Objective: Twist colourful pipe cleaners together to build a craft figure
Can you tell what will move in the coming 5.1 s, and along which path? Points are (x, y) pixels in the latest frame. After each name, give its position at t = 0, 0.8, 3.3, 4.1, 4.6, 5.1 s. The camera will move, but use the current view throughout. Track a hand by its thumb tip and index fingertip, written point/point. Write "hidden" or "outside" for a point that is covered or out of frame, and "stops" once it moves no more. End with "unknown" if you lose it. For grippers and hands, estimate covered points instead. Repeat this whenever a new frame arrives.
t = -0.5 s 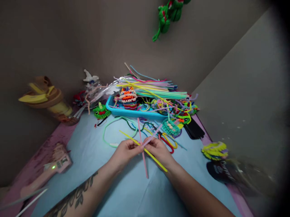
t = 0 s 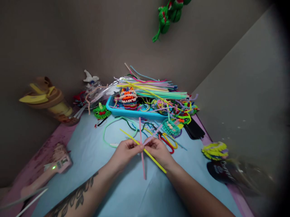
crossed pink, yellow and lilac pipe cleaners: (142, 147) (144, 149) (132, 138) (138, 143) (139, 146) (138, 143)
left hand: (145, 146)/(143, 149) (148, 149)/(143, 147) (134, 137)/(132, 139) (140, 139)/(139, 143) (142, 143)/(140, 147) (139, 141)/(138, 142)

